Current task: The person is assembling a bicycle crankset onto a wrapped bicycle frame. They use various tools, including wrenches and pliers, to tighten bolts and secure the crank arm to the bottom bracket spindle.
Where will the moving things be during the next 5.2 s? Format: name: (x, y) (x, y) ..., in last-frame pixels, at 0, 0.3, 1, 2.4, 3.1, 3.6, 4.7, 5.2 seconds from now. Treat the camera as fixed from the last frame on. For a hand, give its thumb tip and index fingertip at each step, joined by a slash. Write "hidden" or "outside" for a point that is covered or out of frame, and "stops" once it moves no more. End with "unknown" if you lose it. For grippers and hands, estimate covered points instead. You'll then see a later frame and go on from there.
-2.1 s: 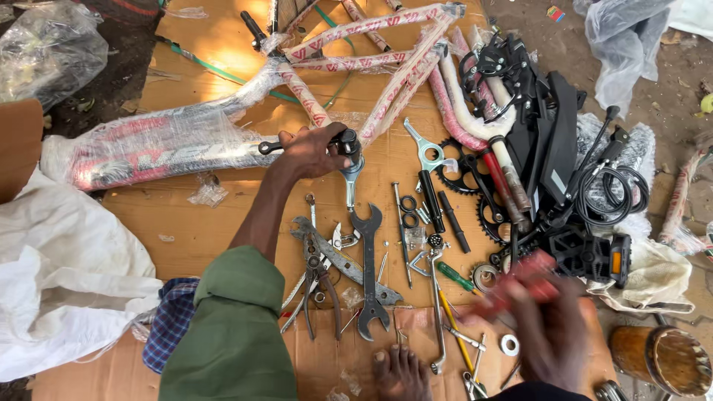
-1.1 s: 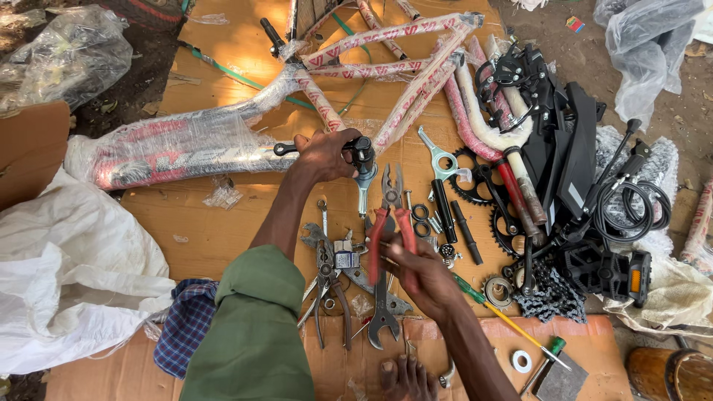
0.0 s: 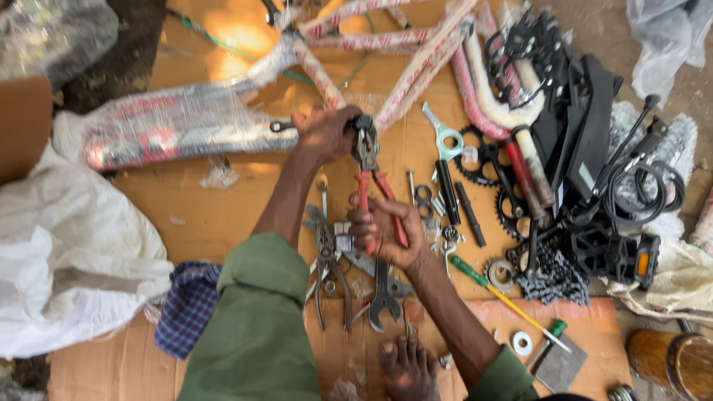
red-handled pliers: (371, 184) (373, 179) (377, 173) (361, 299) (361, 299) (361, 299) (522, 223) (537, 195)
black crank arm: (303, 125) (304, 126) (302, 132) (414, 126) (370, 72) (379, 92) stops
thin metal punch rod: (412, 189) (412, 189) (412, 189) (412, 189) (442, 203) hidden (445, 128) (445, 127)
left hand: (348, 133)/(359, 121) (344, 132)/(359, 122) (337, 139)/(344, 124) (403, 130)/(383, 126) (377, 90)/(367, 107) (399, 139)/(401, 133) (487, 147)/(474, 144) (482, 144)/(468, 141)
right hand: (381, 197)/(356, 200) (373, 208)/(357, 205) (389, 202)/(368, 203) (410, 252)/(404, 241) (446, 236)/(441, 228) (391, 245)/(396, 229) (477, 265)/(476, 245) (485, 236)/(486, 218)

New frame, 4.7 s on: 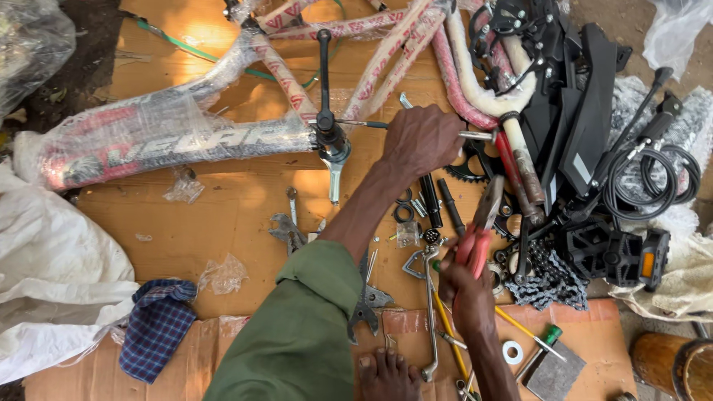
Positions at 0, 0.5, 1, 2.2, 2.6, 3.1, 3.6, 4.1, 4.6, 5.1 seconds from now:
red-handled pliers: (479, 232) (491, 201) (488, 193) (455, 215) (346, 307) (263, 298) stops
thin metal punch rod: (388, 126) (393, 124) (390, 121) (369, 137) (372, 154) (285, 239) (248, 272) stops
silver cotter pin: hidden hidden hidden hidden hidden hidden hidden hidden (368, 194) (351, 194)
left hand: (456, 139)/(443, 136) (453, 136)/(437, 133) (451, 136)/(436, 132) (440, 154)/(438, 155) (465, 113)/(452, 125) (299, 183)/(282, 180) (327, 202)/(317, 199) (338, 207)/(331, 208) (360, 204)/(362, 187) (344, 198)/(344, 191)
right hand: (446, 268)/(448, 245) (452, 239)/(455, 218) (451, 233)/(455, 213) (435, 223)/(442, 215) (350, 299)/(352, 286) (417, 236)/(415, 223) (431, 204)/(432, 199) (427, 204)/(425, 194) (382, 185)/(381, 191) (361, 209)/(366, 195)

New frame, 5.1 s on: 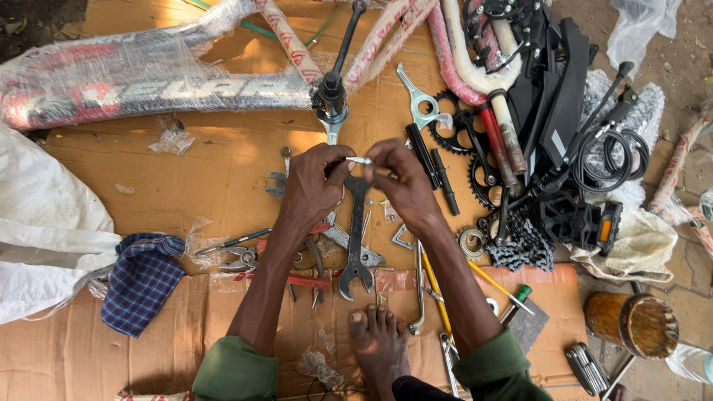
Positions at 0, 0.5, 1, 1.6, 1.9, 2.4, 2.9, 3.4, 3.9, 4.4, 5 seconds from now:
black crank arm: (345, 45) (345, 45) (345, 45) (345, 45) (345, 45) (345, 45) (360, 21) (364, 36) (363, 42) (357, 36) (353, 36)
silver cotter pin: (358, 160) (358, 164) (361, 165) (365, 171) (366, 178) (369, 150) (373, 120) (376, 89) (370, 97) (369, 84) (361, 84)
left hand: (352, 164)/(351, 157) (353, 166)/(352, 159) (356, 168)/(357, 160) (362, 175)/(363, 168) (366, 182)/(365, 177) (336, 51)/(338, 66) (353, 54)/(355, 48) (356, 54)/(353, 57) (360, 64)/(354, 70) (358, 59)/(353, 67) (359, 58)/(354, 65)
right hand: (366, 176)/(372, 162) (370, 166)/(364, 180) (375, 160)/(364, 176) (382, 170)/(374, 177) (377, 184)/(376, 180) (398, 196)/(397, 186) (406, 179)/(403, 172) (375, 95)/(381, 93) (370, 95)/(375, 87) (374, 84)/(376, 76) (365, 87)/(367, 78)

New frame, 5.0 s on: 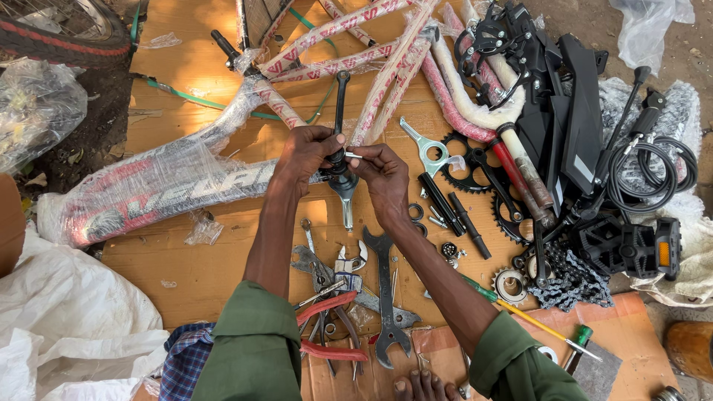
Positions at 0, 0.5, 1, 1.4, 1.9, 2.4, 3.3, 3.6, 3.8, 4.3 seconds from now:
black crank arm: (340, 111) (319, 112) (317, 112) (312, 121) (317, 114) (318, 128) (316, 110) (310, 113) stops
brown-handled pliers: (331, 312) (331, 312) (331, 312) (331, 312) (331, 312) (331, 312) (326, 304) (355, 298) (361, 302) (413, 216)
silver cotter pin: (353, 155) (344, 148) (342, 146) (341, 146) (342, 148) (340, 150) stops
left hand: (343, 136)/(342, 140) (335, 131)/(334, 137) (330, 130)/(325, 138) (309, 96)/(316, 101) (322, 96)/(325, 106) (316, 109)/(320, 121) (328, 117)/(332, 122) (321, 118)/(325, 124) (315, 120)/(325, 122) (311, 120)/(326, 123)
right hand: (353, 162)/(354, 153) (344, 159)/(341, 140) (323, 164)/(344, 140) (329, 166)/(341, 138) (334, 176)/(345, 142) (352, 207)/(354, 188) (328, 330)/(335, 289) (359, 329)/(361, 308) (378, 337)/(371, 300) (400, 251)/(408, 210)

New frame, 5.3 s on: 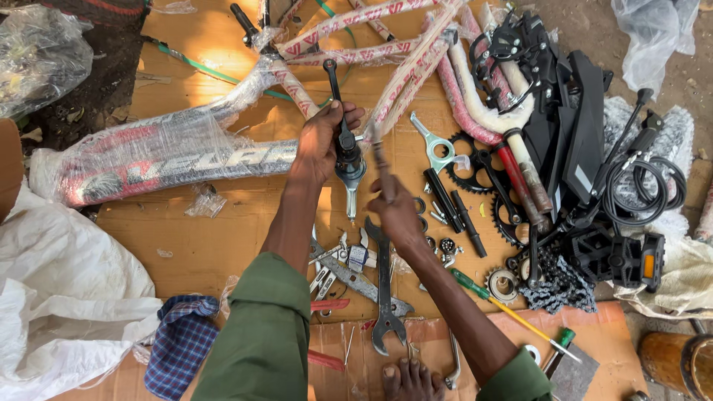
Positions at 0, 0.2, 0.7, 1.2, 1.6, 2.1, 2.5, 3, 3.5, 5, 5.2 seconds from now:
black crank arm: (336, 98) (338, 101) (340, 102) (340, 102) (344, 109) (340, 101) (334, 99) (331, 147) (372, 180) (463, 134) (450, 123)
wrapped bicycle frame: (245, 120) (245, 120) (245, 120) (245, 120) (245, 120) (245, 120) (245, 120) (245, 120) (245, 120) (301, 117) (287, 109)
brown-handled pliers: (382, 167) (470, 156) (475, 145) (427, 152) (376, 181) (480, 190) (425, 206) (350, 323) (334, 294) (321, 303) (321, 303)
left hand: (337, 103)/(350, 107) (332, 101)/(351, 107) (297, 95)/(348, 98) (288, 101)/(343, 101) (294, 103)/(349, 103) (292, 99)/(345, 101) (341, 108)/(349, 111) (297, 120)/(314, 134) (376, 236)/(380, 194) (211, 162)/(214, 162) (232, 167)/(250, 177)
right hand: (372, 207)/(376, 194) (435, 165)/(443, 157) (445, 180)/(451, 168) (405, 194)/(411, 179) (381, 202)/(388, 188) (405, 174)/(413, 175) (394, 234)/(401, 234) (343, 341)/(351, 303) (334, 333)/(341, 293) (458, 158)/(489, 146) (411, 192)/(425, 169)

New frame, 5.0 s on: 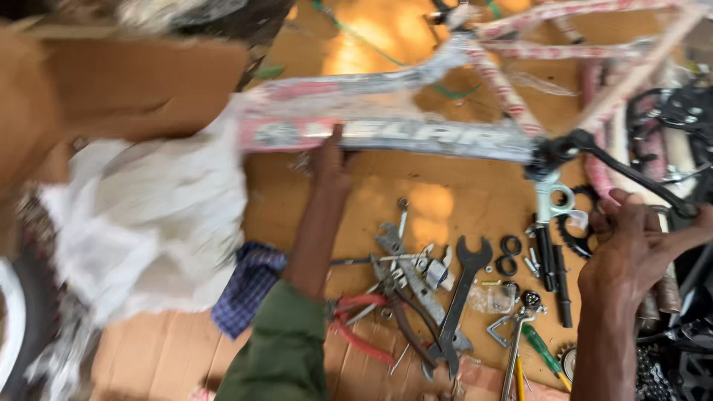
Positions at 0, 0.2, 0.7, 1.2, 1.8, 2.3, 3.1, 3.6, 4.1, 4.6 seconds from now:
black crank arm: (635, 175) (623, 158) (623, 158) (623, 158) (623, 158) (623, 158) (623, 158) hidden hidden hidden
wrapped bicycle frame: (437, 102) (432, 91) (442, 94) (442, 94) (442, 94) (442, 94) (433, 94) (428, 89) (431, 80) (429, 86)
white woven sack: (150, 217) (150, 217) (175, 215) (167, 246) (147, 277) (113, 319) (68, 267) stops
clear plastic bag of parts: (178, 11) (178, 11) (178, 11) (178, 11) (178, 11) (178, 11) (178, 11) (178, 11) outside outside
brown cardboard box: (78, 100) (78, 100) outside outside outside outside outside outside hidden hidden
left hand: (336, 122)/(336, 123) (357, 133)/(369, 148) (325, 374)/(321, 353) (324, 365)/(320, 357) (327, 366)/(319, 356) (327, 373)/(319, 366) (205, 185)/(190, 177) (147, 59)/(136, 58) (173, 44)/(166, 42) (276, 36)/(276, 36)
right hand: (634, 202)/(677, 200) (554, 219)/(579, 201) (515, 256)/(510, 244) (496, 261)/(490, 250) (474, 256)/(470, 248) (466, 258)/(462, 250) (442, 153)/(453, 137) (365, 109)/(378, 67) (360, 103)/(370, 61) (363, 105)/(373, 62)

